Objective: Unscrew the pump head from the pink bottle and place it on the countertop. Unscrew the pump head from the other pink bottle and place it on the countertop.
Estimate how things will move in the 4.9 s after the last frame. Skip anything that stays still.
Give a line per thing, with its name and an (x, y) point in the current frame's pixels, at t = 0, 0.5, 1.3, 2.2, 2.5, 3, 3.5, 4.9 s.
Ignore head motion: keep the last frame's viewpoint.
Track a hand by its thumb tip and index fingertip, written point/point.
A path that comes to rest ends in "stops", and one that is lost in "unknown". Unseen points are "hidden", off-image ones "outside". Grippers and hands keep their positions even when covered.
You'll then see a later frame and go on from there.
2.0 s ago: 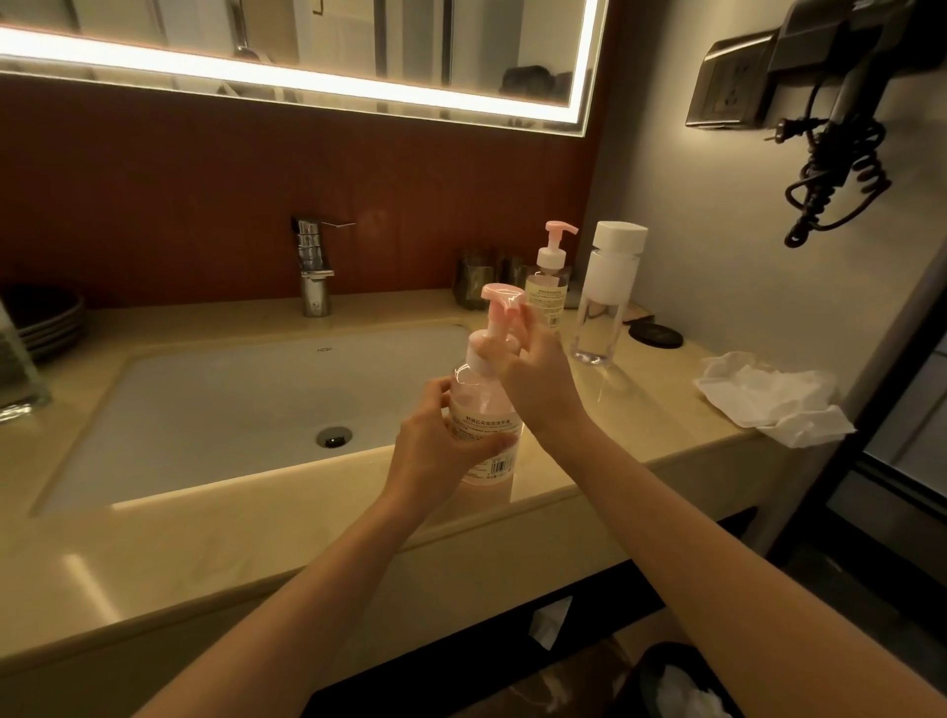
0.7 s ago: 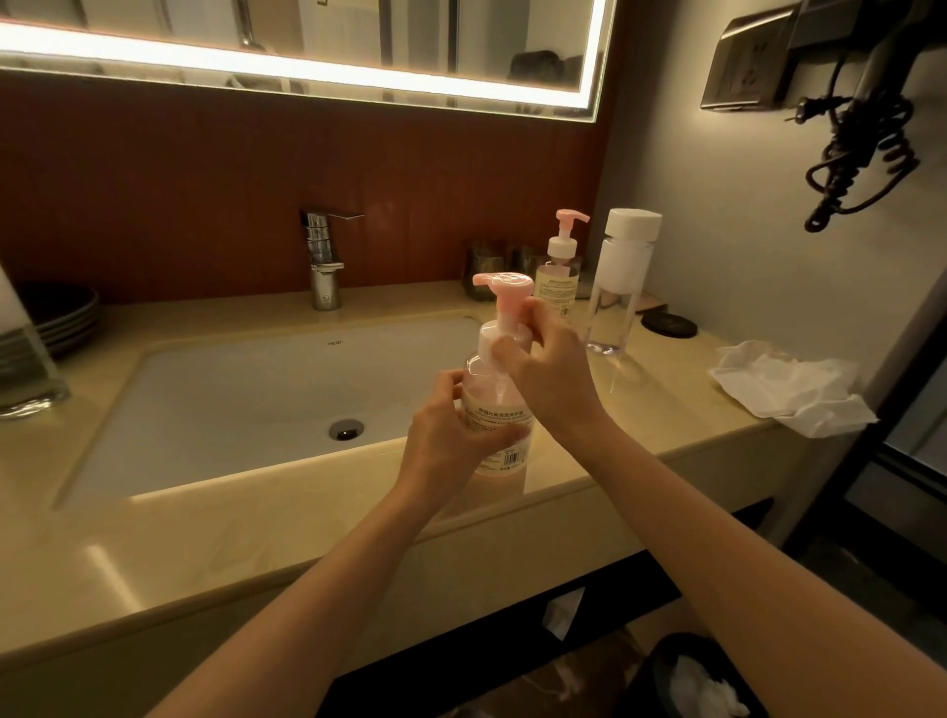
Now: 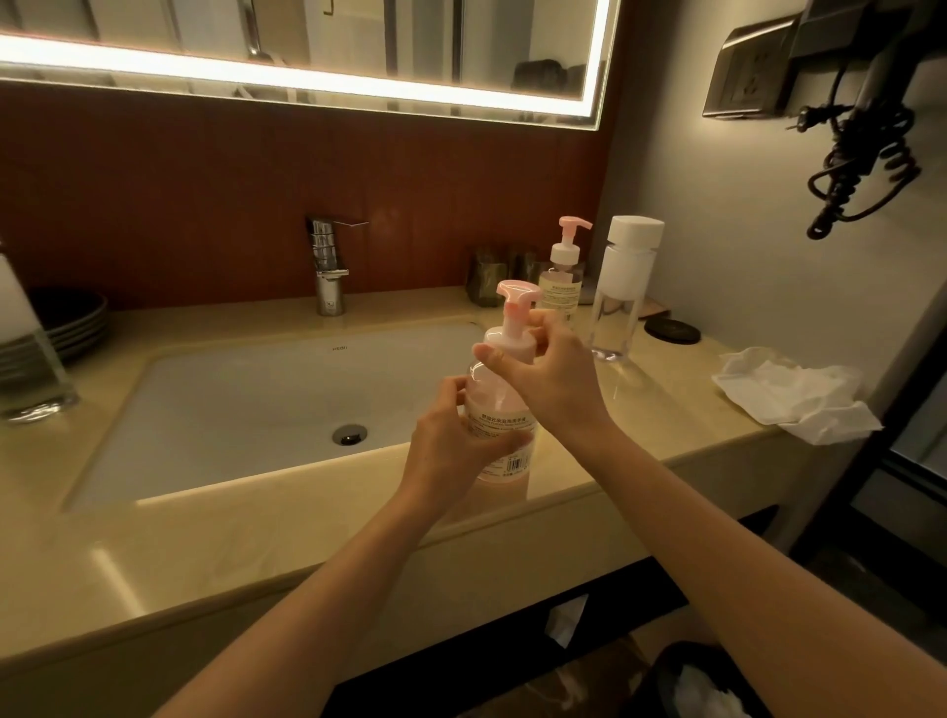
clear pink bottle: (502, 420) (556, 401) (617, 364) stops
pink pump head with white collar: (513, 326) (720, 262) (666, 375) (651, 382) stops
clear pink bottle: (559, 292) (559, 292) (559, 292) (559, 298) (557, 305) (513, 356) (501, 404) (500, 407)
pink pump head with white collar: (567, 243) (567, 243) (567, 243) (565, 246) (559, 246) (517, 274) (510, 315) (510, 316)
left hand: (527, 434)/(485, 381) (583, 423)/(539, 370) (578, 308)/(572, 304) (578, 302)/(540, 269) (577, 308)/(538, 272) (535, 363)/(496, 306) (528, 420)/(486, 350) (517, 427)/(478, 355)
right hand: (475, 338)/(516, 304) (715, 240)/(719, 246) (658, 355)/(673, 383) (642, 300)/(635, 312) (651, 291)/(645, 302) (605, 284)/(605, 289) (468, 331)/(510, 290) (476, 335)/(512, 296)

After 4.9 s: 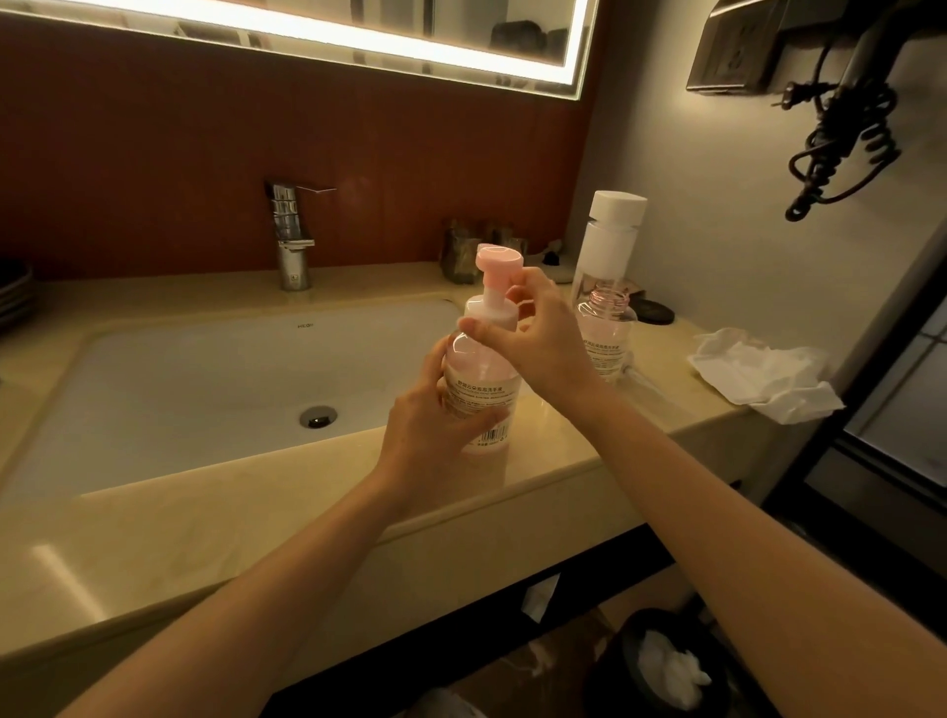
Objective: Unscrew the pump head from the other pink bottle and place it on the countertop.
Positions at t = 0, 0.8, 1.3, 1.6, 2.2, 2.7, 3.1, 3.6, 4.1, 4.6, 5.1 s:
clear pink bottle: (482, 389) (481, 389) (481, 390) (481, 390) (481, 389) (481, 389) (481, 389) (481, 390) (483, 389) (482, 389) (518, 378)
pink pump head with white collar: (494, 293) (494, 294) (493, 296) (493, 296) (492, 295) (492, 294) (496, 295) (492, 297) (492, 297) (491, 298) (647, 192)
left hand: (500, 410)/(459, 334) (502, 411)/(458, 332) (503, 410)/(459, 332) (502, 411)/(457, 333) (501, 411)/(454, 336) (501, 412)/(456, 337) (504, 411)/(456, 335) (501, 412)/(455, 336) (504, 409)/(455, 336) (504, 410)/(456, 336) (542, 404)/(499, 326)
right hand: (459, 314)/(496, 272) (455, 302)/(500, 281) (451, 307)/(497, 284) (469, 303)/(499, 266) (456, 297)/(495, 266) (454, 299)/(490, 273) (455, 297)/(490, 268) (454, 304)/(499, 256) (453, 312)/(498, 264) (458, 312)/(501, 258) (622, 191)/(630, 193)

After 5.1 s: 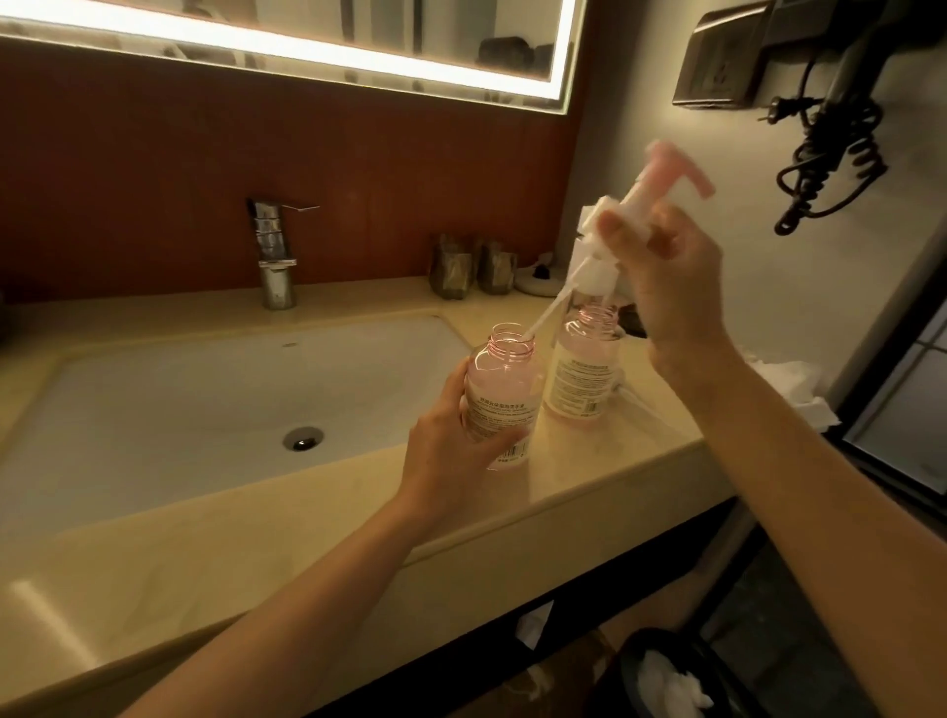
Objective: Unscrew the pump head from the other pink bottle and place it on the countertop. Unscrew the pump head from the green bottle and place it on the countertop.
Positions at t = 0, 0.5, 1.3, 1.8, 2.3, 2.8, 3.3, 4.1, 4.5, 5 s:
clear pink bottle: (503, 401) (547, 376) (565, 354) (565, 354) hidden hidden hidden hidden hidden hidden
pink pump head with white collar: (629, 212) (732, 306) (666, 358) hidden hidden hidden hidden hidden hidden hidden
left hand: (527, 430)/(482, 348) (573, 403)/(538, 329) (596, 360)/(531, 308) (491, 309)/(449, 274) outside outside outside outside outside outside
right hand: (603, 211)/(613, 212) (718, 283)/(720, 301) (667, 311)/(673, 334) (638, 228)/(626, 242) outside outside outside outside outside outside

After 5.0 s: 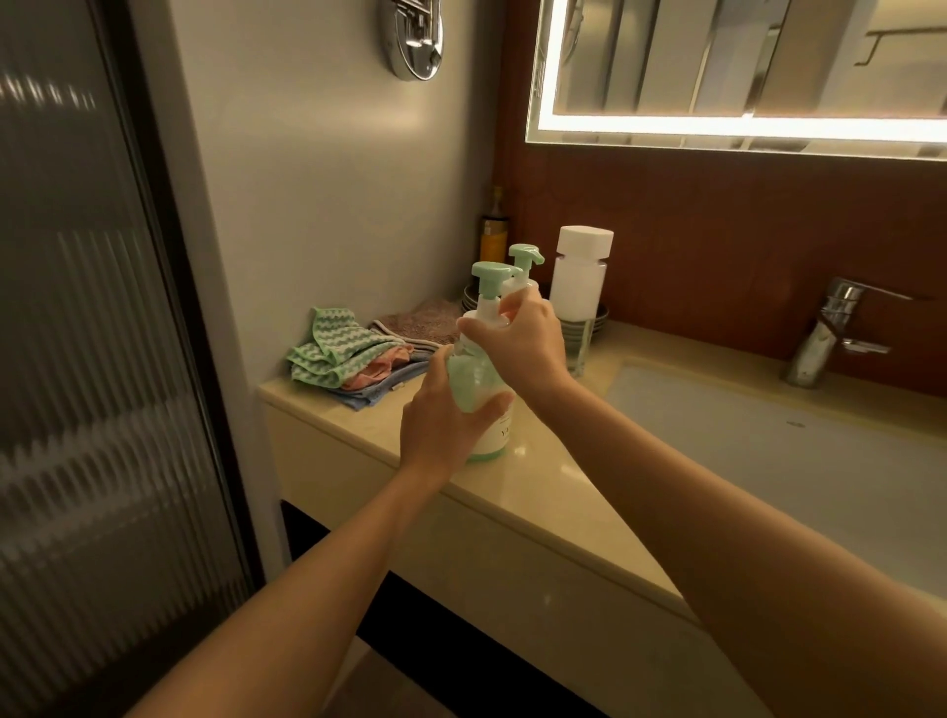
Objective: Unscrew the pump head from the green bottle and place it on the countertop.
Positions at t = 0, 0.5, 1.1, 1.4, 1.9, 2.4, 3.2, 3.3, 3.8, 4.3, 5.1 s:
clear green bottle: (479, 397) (479, 398) (478, 399) (477, 400) (479, 399) (479, 399) (479, 398) (478, 398) (479, 398) (442, 384) (425, 368)
green pump head with white collar: (488, 303) (487, 304) (485, 304) (483, 304) (488, 304) (489, 302) (484, 302) (483, 303) (486, 304) (605, 222) (467, 397)
left hand: (511, 391)/(454, 344) (509, 392)/(453, 343) (508, 392)/(452, 346) (507, 392)/(450, 344) (507, 392)/(452, 345) (509, 392)/(454, 346) (509, 393)/(451, 344) (507, 393)/(452, 346) (508, 392)/(452, 346) (479, 380)/(420, 337) (448, 344)/(436, 343)
right hand: (462, 313)/(497, 301) (459, 317)/(488, 300) (458, 319)/(484, 292) (448, 319)/(491, 288) (450, 320)/(491, 294) (459, 311)/(495, 284) (447, 318)/(492, 289) (454, 322)/(488, 289) (458, 323)/(493, 285) (590, 216)/(611, 215) (480, 379)/(490, 380)

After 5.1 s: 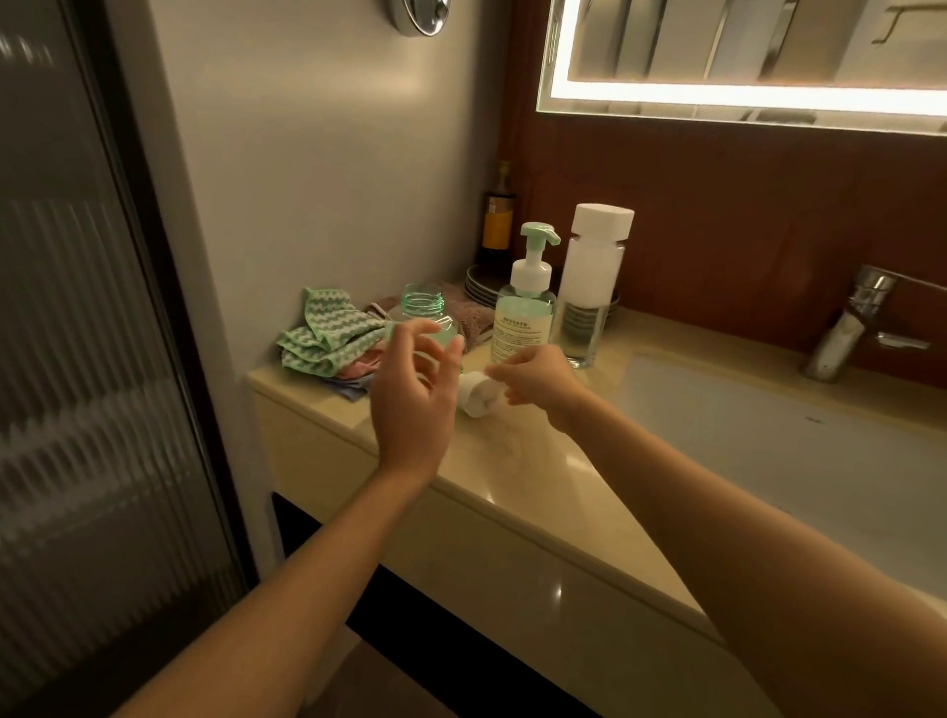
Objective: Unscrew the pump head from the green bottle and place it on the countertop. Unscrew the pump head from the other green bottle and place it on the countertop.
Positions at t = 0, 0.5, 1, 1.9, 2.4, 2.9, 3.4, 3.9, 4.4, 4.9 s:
clear green bottle: (521, 327) (530, 333) (538, 348) (576, 418) stops
green pump head with white collar: (533, 261) (536, 262) (547, 267) (600, 317) stops
left hand: (456, 333)/(443, 332) (551, 321)/(488, 286) (568, 338)/(522, 312) (613, 421)/(566, 364) (610, 423)/(562, 369) stops
right hand: (487, 369)/(497, 370) (604, 340)/(604, 343) (620, 323)/(617, 331) (572, 314)/(609, 285) (553, 309)/(605, 285) (547, 316)/(605, 287) (549, 313)/(601, 289) (555, 312)/(604, 289) (566, 317)/(607, 298) (567, 324)/(601, 302)

